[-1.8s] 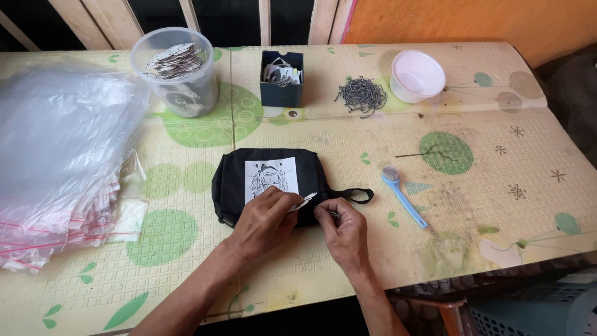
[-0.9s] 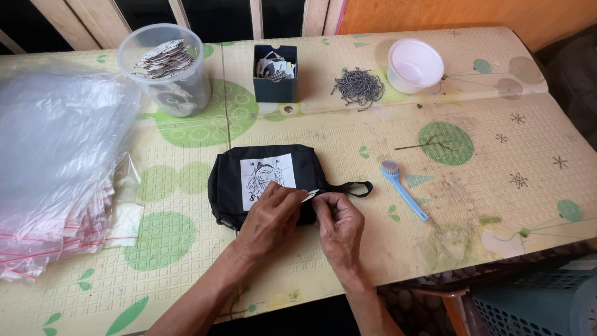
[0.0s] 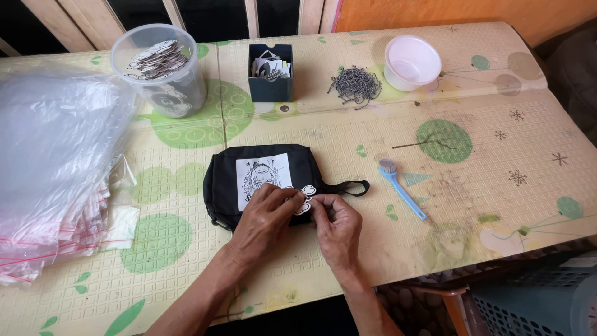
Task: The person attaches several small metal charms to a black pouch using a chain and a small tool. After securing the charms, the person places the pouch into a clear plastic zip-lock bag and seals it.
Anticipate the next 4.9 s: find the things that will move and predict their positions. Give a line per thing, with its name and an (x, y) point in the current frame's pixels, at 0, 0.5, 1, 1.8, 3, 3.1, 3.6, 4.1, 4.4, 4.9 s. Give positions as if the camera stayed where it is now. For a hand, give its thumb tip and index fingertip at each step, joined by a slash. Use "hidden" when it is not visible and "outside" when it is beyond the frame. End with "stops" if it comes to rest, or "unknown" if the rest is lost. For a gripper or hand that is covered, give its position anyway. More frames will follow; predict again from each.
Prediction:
skull and crossbones charm: (300, 199) (301, 202) (305, 204) stops
short metal ball chain: (310, 199) (309, 201) (310, 203) hidden hidden hidden hidden (314, 210) (314, 210) (319, 216)
left hand: (294, 205)/(307, 198) (295, 218)/(306, 200) (299, 204)/(305, 198) (304, 203)/(311, 202) (305, 208)/(307, 204) (306, 207)/(308, 204) (307, 207)/(307, 206) (312, 216)/(308, 190) (309, 214)/(308, 182) (309, 212)/(308, 186)
right hand: (313, 199)/(310, 201) (313, 201)/(308, 202) (314, 204)/(307, 202) (311, 205)/(305, 204) (331, 212)/(324, 212) (327, 210)/(320, 209) (315, 209)/(309, 204) (315, 209)/(312, 206) (315, 209)/(314, 207) (333, 206)/(326, 203)

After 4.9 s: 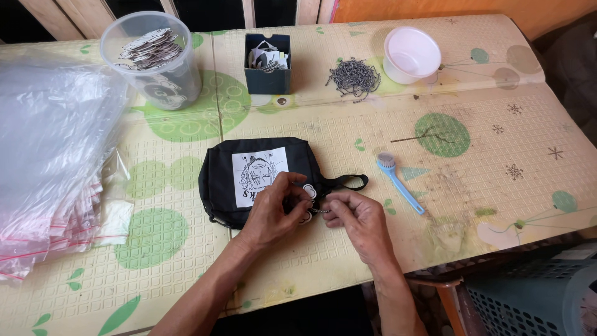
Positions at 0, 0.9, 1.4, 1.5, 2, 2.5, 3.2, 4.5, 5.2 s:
left hand: (308, 207)/(307, 181) (307, 207)/(307, 184) (307, 206)/(306, 185) (307, 206)/(306, 185) (307, 206)/(305, 185) (307, 207)/(305, 186) (303, 208)/(305, 187) (303, 202)/(313, 194) (305, 203)/(310, 189)
right hand: (333, 201)/(325, 198) (325, 199)/(326, 197) (317, 206)/(317, 200) (322, 203)/(316, 199) (321, 216)/(316, 209) (316, 209)/(316, 210) (315, 207)/(318, 210) (314, 208)/(315, 210) (325, 200)/(325, 199)

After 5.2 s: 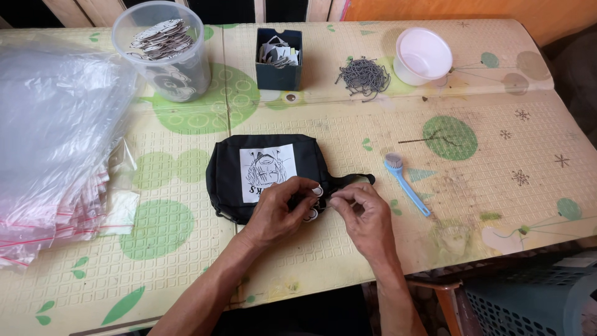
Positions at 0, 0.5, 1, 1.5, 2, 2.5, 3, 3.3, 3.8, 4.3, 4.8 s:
short metal ball chain: (326, 203) (316, 202) (316, 204) (319, 210) (321, 212) (317, 202) (314, 192) (313, 196) (314, 196) (316, 202) (309, 213)
left hand: (312, 201)/(317, 187) (313, 200)/(316, 186) (311, 199)/(314, 185) (313, 198)/(315, 185) (307, 192)/(311, 187) (308, 200)/(315, 197) (316, 205)/(314, 191) (316, 205)/(314, 195) (316, 203)/(315, 197) (314, 196)/(314, 195) (308, 199)/(308, 201)
right hand: (332, 198)/(331, 197) (320, 199)/(318, 198) (319, 201)/(318, 201) (322, 211)/(326, 210) (323, 222)/(330, 225) (316, 204)/(311, 200) (318, 191)/(315, 191) (317, 195)/(315, 194) (319, 196)/(316, 194) (325, 199)/(327, 194) (310, 220)/(310, 216)

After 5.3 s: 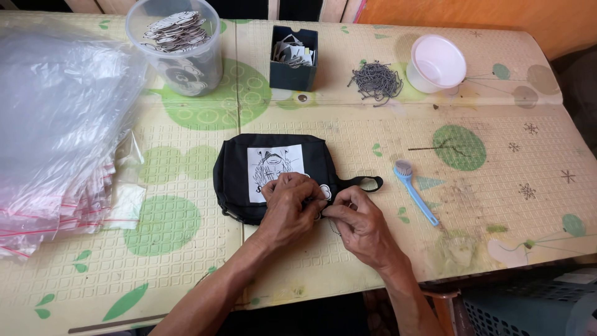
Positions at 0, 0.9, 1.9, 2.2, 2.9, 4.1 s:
short metal ball chain: (330, 224) (323, 208) stops
left hand: (323, 204)/(324, 203) (322, 202)/(320, 206) (319, 203)/(322, 199) (321, 206)/(320, 205) (322, 210)/(321, 204) (314, 201)/(313, 187)
right hand: (330, 212)/(322, 215) (331, 205)/(327, 204) (332, 202)/(323, 203) (332, 201)/(323, 203) (330, 200)/(324, 202) (331, 207)/(327, 209)

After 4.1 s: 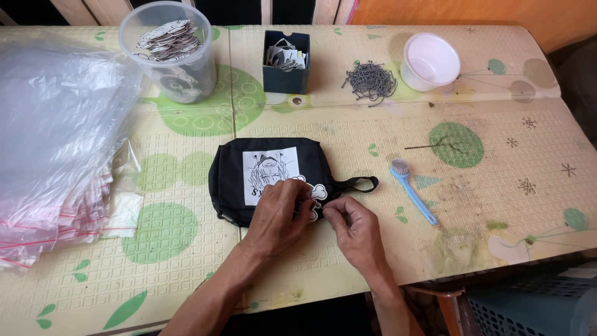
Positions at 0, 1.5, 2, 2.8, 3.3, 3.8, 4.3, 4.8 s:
skull and crossbones charm: (310, 196) (303, 192) (295, 204) stops
small black-and-white lettered sticker: hidden hidden hidden hidden (286, 49) (241, 167) (246, 171) (252, 179)
left hand: (310, 203)/(308, 189) (267, 197)/(253, 190) (282, 210)/(250, 193) (273, 196)/(244, 189) (253, 184)/(240, 178) (228, 176)/(229, 164) (233, 178)/(235, 167) (236, 181)/(241, 170)
right hand: (327, 209)/(323, 211) (304, 222)/(322, 205) (316, 65)/(316, 70) (294, 53)/(295, 59) (295, 46)/(299, 42) (270, 164)/(258, 157) (263, 165)/(259, 160) (265, 178)/(262, 172)

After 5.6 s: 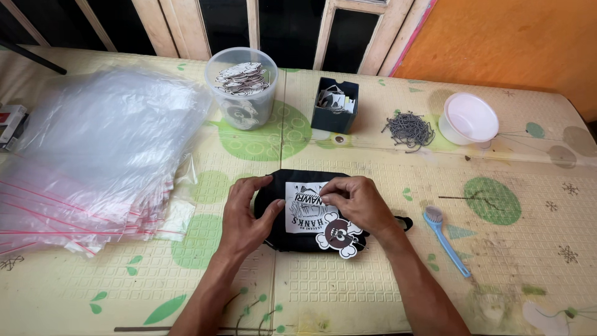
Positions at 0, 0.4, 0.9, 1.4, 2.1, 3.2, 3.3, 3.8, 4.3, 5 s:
black pouch with white picture patch: (308, 210) (309, 207) (306, 206) (306, 206) (307, 205) (308, 205) (315, 209) (358, 219) stops
skull and crossbones charm: (339, 233) (339, 233) (339, 233) (339, 233) (339, 233) (333, 237) (341, 239) (389, 250) stops
short metal ball chain: (356, 240) (356, 240) (356, 240) (356, 240) (356, 240) (350, 240) (358, 243) (405, 256) (403, 261) hidden
small black-and-white lettered sticker: (310, 198) (305, 199) (299, 200) (301, 202) (301, 199) (293, 203) (300, 206) (344, 216) (342, 220) (342, 220)
clear zip-lock bag: hidden hidden hidden hidden hidden (116, 158) (126, 168) (203, 202) (212, 199) (219, 199)
left hand: (282, 199)/(270, 177) (268, 201)/(268, 182) (259, 197)/(266, 182) (293, 209)/(293, 197) (289, 203)/(288, 191) (88, 173)/(87, 180) (108, 168)/(98, 174) (219, 181)/(194, 185) (256, 215)/(256, 219) (263, 206)/(262, 212)
right hand: (322, 197)/(317, 194) (317, 196)/(313, 196) (333, 238)/(341, 201) (319, 262)/(344, 206) (316, 268)/(343, 210) (352, 251)/(351, 223) (362, 254)/(358, 223) (413, 266)/(405, 235) (383, 280)/(405, 234) (297, 184)/(298, 167)

